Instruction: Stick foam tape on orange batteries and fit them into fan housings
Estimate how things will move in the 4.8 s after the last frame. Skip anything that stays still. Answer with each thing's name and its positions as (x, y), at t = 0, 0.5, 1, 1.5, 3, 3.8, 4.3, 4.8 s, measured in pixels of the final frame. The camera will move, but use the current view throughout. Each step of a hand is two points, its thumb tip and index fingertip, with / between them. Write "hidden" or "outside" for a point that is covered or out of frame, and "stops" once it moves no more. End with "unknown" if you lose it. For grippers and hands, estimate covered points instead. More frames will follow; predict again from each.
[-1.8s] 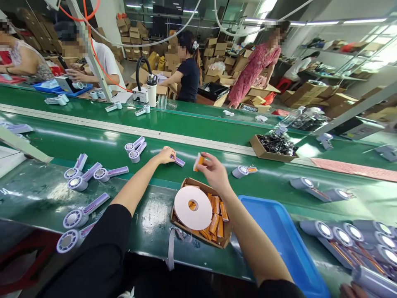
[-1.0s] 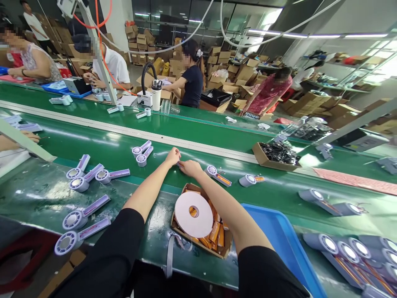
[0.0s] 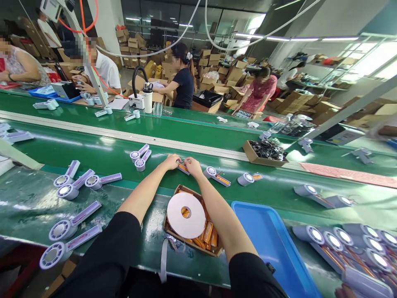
white foam tape roll: (186, 214) (186, 214) (186, 215) (179, 202) (170, 206) (174, 206) (181, 221) (193, 214)
lavender fan housing: (180, 166) (185, 161) (219, 173) stops
lavender fan housing: (142, 161) (142, 161) (142, 161) (142, 161) (142, 161) (142, 161) (142, 161) (180, 167)
orange battery: (183, 168) (190, 163) (238, 183) stops
orange battery: hidden hidden hidden hidden (225, 214) (211, 218) (264, 218) (259, 227)
left hand: (184, 163)/(182, 162) (186, 156)/(183, 155) (187, 210)/(191, 200) (172, 221)/(173, 204) (161, 221)/(170, 210) (165, 218)/(178, 212) (174, 237)/(188, 221) (179, 175)/(180, 170)
right hand: (183, 160)/(184, 162) (181, 162)/(183, 163) (195, 163)/(195, 161) (186, 243)/(183, 244) (216, 219)/(223, 208) (200, 220)/(196, 214) (256, 216)/(257, 210) (251, 223)/(266, 219)

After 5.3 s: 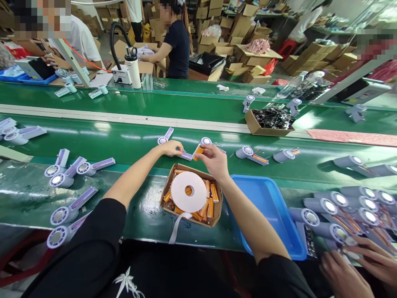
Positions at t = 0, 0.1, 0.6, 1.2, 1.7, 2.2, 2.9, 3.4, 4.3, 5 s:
white foam tape roll: (189, 191) (189, 191) (189, 191) (189, 191) (189, 191) (189, 191) (174, 193) (164, 197) (165, 198) (168, 209)
lavender fan housing: (182, 154) (182, 154) (183, 156) (189, 158) (193, 156) (198, 164) stops
lavender fan housing: (165, 137) (165, 137) (165, 137) (165, 137) (179, 143) (129, 181) (126, 183) stops
orange battery: (198, 152) (194, 151) (187, 158) (195, 161) (198, 158) (204, 167) stops
orange battery: hidden hidden hidden hidden hidden hidden hidden hidden (204, 195) (197, 206)
left hand: (182, 155)/(181, 155) (184, 152)/(183, 152) (187, 147)/(185, 147) (194, 150)/(190, 147) (191, 142)/(188, 140) (136, 185)/(133, 179) (173, 214)/(179, 198) (162, 217)/(164, 201) (161, 219)/(165, 204) (165, 229)/(171, 218)
right hand: (195, 155)/(199, 148) (190, 152)/(192, 147) (184, 159)/(183, 155) (193, 157)/(190, 156) (193, 157)/(192, 156) (216, 193)/(212, 186) (211, 216)/(207, 208) (172, 241)/(174, 242) (196, 199)/(198, 185) (205, 203)/(211, 198)

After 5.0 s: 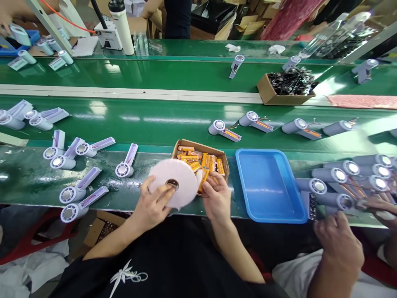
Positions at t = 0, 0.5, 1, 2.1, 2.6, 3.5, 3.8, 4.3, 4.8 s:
white foam tape roll: (173, 184) (182, 166) (178, 161) (168, 158) (180, 178) (181, 179) (187, 183) (192, 166) (192, 166)
lavender fan housing: (127, 163) (127, 163) (127, 163) (127, 163) (127, 163) (127, 163) (127, 163) (127, 163) (151, 141)
orange battery: (203, 180) (218, 184) (190, 201) (216, 191) (245, 202) (226, 183) (233, 187) (272, 186) (247, 165)
left hand: (172, 202)/(177, 192) (179, 187)/(182, 173) (178, 183)/(180, 168) (170, 177)/(172, 166) (178, 190)/(182, 188) (177, 192)/(180, 187) (184, 198)/(189, 194) (174, 174)/(174, 161) (150, 149)/(152, 143)
right hand: (213, 176)/(218, 171) (221, 183)/(217, 178) (179, 207)/(189, 203) (237, 195)/(237, 194) (282, 191)/(285, 195) (219, 187)/(229, 171) (237, 189)/(254, 178) (267, 188)/(279, 174) (240, 166)/(258, 147)

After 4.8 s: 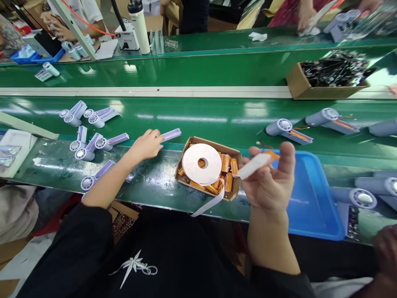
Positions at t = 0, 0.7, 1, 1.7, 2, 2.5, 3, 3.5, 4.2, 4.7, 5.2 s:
white foam tape roll: (202, 164) (202, 164) (202, 164) (202, 162) (186, 147) (161, 153) (183, 166) (183, 167) (222, 183) stops
lavender fan housing: (161, 138) (177, 130) (179, 132) (202, 128) stops
lavender fan housing: (102, 118) (102, 118) (102, 118) (102, 118) (102, 118) (102, 118) (102, 118) (102, 118) (124, 114) (156, 127) (157, 129)
orange battery: (257, 163) (184, 127) (184, 133) (210, 132) stops
orange battery: hidden hidden hidden hidden hidden (213, 167) (223, 176) (229, 171) (263, 184) (241, 189) (196, 152)
left hand: (161, 146)/(163, 141) (182, 123)/(182, 126) (183, 122)/(185, 125) (194, 184)/(205, 168) (177, 165)/(188, 149) (159, 171)/(161, 159) (173, 178)/(187, 171) (189, 190)/(187, 172) (135, 123)/(135, 120) (160, 134)/(164, 129) (164, 126)/(166, 128)
right hand: (254, 167)/(277, 146) (185, 131)/(182, 125) (184, 139)/(182, 134) (220, 184)/(223, 188) (210, 214)/(210, 222) (210, 174)/(209, 172) (209, 185)/(217, 173) (226, 172)/(226, 165) (262, 184)/(275, 177) (236, 188)/(249, 177) (193, 161)/(202, 144)

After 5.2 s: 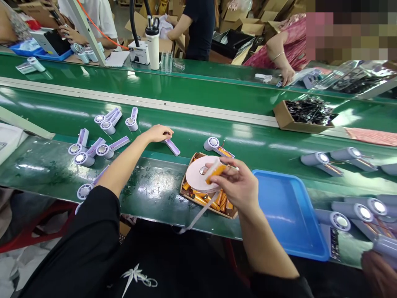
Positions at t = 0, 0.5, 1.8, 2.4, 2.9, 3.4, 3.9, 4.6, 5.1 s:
white foam tape roll: (203, 175) (203, 175) (203, 175) (203, 175) (203, 175) (203, 175) (203, 175) (198, 170) (159, 165)
lavender fan housing: (167, 142) (172, 145) (204, 141) (197, 134) (201, 135) (202, 136) (264, 144) stops
orange battery: (215, 171) (239, 182) (340, 220) (264, 151) (210, 137) (206, 144) (220, 146) stops
left hand: (170, 138)/(171, 140) (178, 136)/(179, 139) (201, 160)/(199, 158) (195, 134)/(194, 137) (200, 133)/(198, 137) (203, 132)/(201, 137) (213, 156)/(217, 148) (193, 190)/(196, 174) (165, 185)/(158, 170)
right hand: (209, 178)/(216, 163) (233, 190)/(246, 174) (334, 222)/(346, 219) (245, 161)/(264, 150) (205, 140)/(204, 134) (202, 149)/(198, 144) (254, 172)/(244, 176) (221, 225)/(217, 230) (178, 238)/(183, 235)

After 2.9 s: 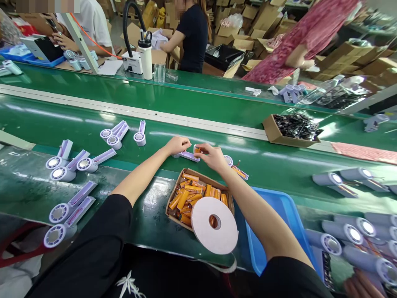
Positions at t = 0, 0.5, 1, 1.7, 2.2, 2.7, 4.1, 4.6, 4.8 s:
white foam tape roll: (214, 224) (214, 224) (214, 224) (180, 189) (141, 184) (155, 193) (190, 197) stops
lavender fan housing: (185, 154) (187, 154) (237, 186) stops
lavender fan housing: (140, 135) (140, 135) (140, 135) (140, 135) (140, 135) (140, 135) (169, 137) (179, 149) (183, 151)
orange battery: (198, 151) (196, 157) (247, 186) stops
orange battery: hidden hidden hidden hidden hidden (187, 200) (253, 228) (211, 165) (193, 148)
left hand: (190, 145)/(188, 149) (193, 144)/(191, 149) (201, 172)/(205, 163) (178, 211)/(181, 194) (148, 206)/(139, 190) (148, 208)/(157, 199) (180, 145)/(172, 140) (180, 147)/(180, 147) (182, 152)/(183, 151)
right hand: (195, 154)/(194, 147) (192, 161)/(188, 156) (240, 193)/(231, 195) (204, 256)/(201, 259) (158, 269)/(165, 262) (181, 200)/(190, 206) (253, 228)/(260, 215) (206, 166)/(211, 157) (190, 149)/(190, 143)

